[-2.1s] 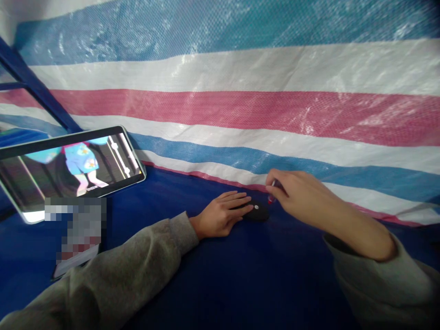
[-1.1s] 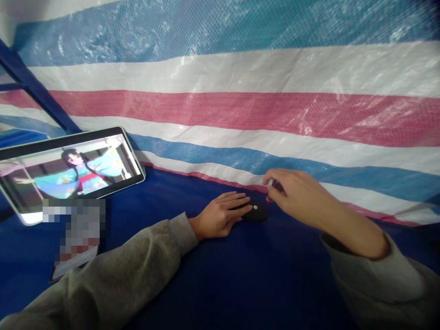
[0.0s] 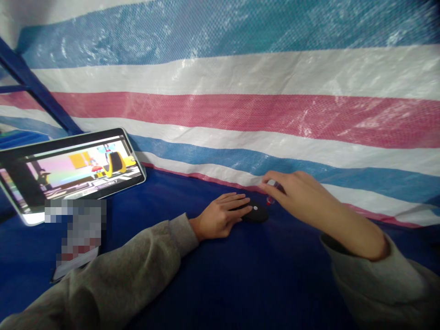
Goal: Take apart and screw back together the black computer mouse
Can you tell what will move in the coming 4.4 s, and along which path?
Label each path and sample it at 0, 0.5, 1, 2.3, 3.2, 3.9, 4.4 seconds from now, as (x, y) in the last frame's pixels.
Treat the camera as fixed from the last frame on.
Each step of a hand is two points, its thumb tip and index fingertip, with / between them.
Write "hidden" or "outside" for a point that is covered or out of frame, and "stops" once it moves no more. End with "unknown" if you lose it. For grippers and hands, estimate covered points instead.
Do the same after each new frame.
right hand: (262, 182)/(263, 185) (271, 184)/(261, 180) (268, 183)/(262, 179) (266, 184)/(262, 176) (270, 181)/(260, 177) (265, 181)/(267, 188) (261, 183)/(262, 188)

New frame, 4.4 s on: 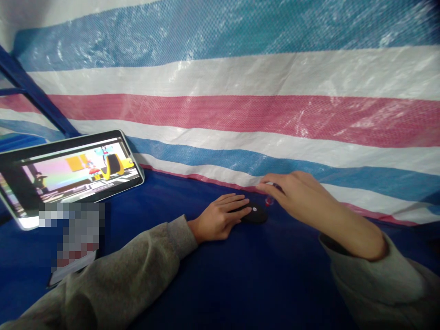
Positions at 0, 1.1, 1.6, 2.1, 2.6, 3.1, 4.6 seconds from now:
right hand: (259, 184)/(260, 189) (261, 188)/(262, 194) (261, 184)/(268, 191) (264, 186)/(257, 179) (263, 185)/(259, 178) (268, 182)/(259, 177) (263, 181)/(261, 181)

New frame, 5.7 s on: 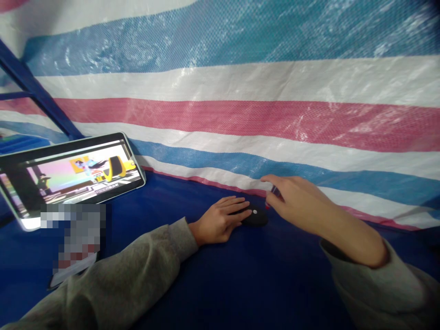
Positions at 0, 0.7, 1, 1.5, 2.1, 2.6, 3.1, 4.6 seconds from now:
right hand: (269, 190)/(260, 181) (271, 191)/(259, 181) (270, 190)/(259, 182) (266, 190)/(254, 181) (268, 191)/(256, 182) (270, 190)/(256, 184) (264, 189)/(257, 181) (261, 185)/(258, 178)

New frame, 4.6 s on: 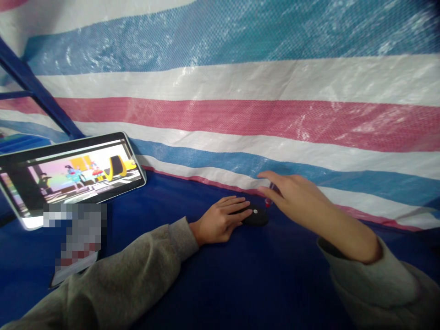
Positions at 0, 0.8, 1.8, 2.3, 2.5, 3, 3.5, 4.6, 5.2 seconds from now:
black computer mouse: (252, 216) (253, 216) (253, 215) (252, 212) (250, 209) (246, 207) (243, 214) stops
small screwdriver with red and blue handle: (269, 200) (269, 198) (271, 201) (275, 202) (265, 217) (253, 239) (238, 232) stops
left hand: (241, 223)/(255, 213) (241, 223)/(255, 213) (241, 223)/(255, 213) (242, 223)/(255, 209) (238, 219)/(253, 206) (240, 212)/(245, 198) (237, 206)/(243, 200) (235, 211)/(238, 212) (234, 210)/(236, 212)
right hand: (262, 185)/(259, 178) (266, 185)/(263, 182) (265, 182)/(266, 187) (271, 185)/(270, 194) (270, 208)/(266, 215) (274, 236)/(262, 238) (247, 231)/(247, 209) (247, 226)/(246, 204) (249, 226)/(246, 203)

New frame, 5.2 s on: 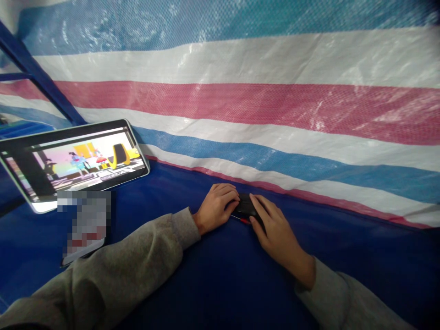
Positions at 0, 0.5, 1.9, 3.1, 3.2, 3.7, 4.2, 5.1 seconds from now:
small screwdriver with red and blue handle: (245, 221) (245, 221) (245, 221) (245, 221) (245, 221) (252, 230) (277, 190) (271, 187)
left hand: (238, 201)/(240, 203) (240, 200)/(242, 199) (246, 217)/(251, 198) (248, 216)/(250, 190) (249, 217)/(249, 190) (245, 211)/(249, 191) (247, 214)/(253, 195) (247, 214)/(254, 197)
right hand: (253, 217)/(250, 195) (253, 217)/(249, 196) (253, 217)/(250, 196) (258, 209)/(262, 191) (262, 205)/(264, 190) (273, 232)/(268, 232) (279, 170)/(282, 177) (273, 176)/(276, 183)

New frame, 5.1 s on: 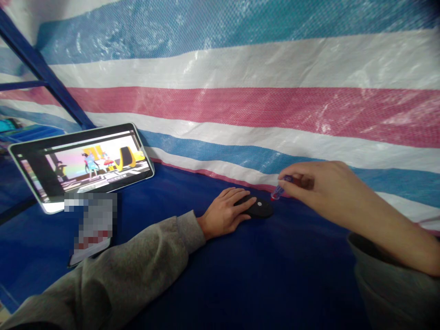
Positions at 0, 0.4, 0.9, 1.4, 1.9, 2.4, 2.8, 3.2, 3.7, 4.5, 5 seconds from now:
small screwdriver with red and blue handle: (278, 192) (280, 192) (281, 193) (281, 192) (283, 194) (282, 194) (283, 196) (280, 192) (280, 191) (280, 191) (275, 206)
right hand: (278, 179)/(281, 186) (281, 180)/(282, 185) (286, 183)/(282, 186) (282, 181)/(270, 181) (282, 182)/(269, 180) (283, 181)/(269, 179) (280, 178)/(267, 175) (281, 183)/(264, 174) (281, 184)/(267, 179) (286, 184)/(269, 180) (284, 198)/(266, 198)

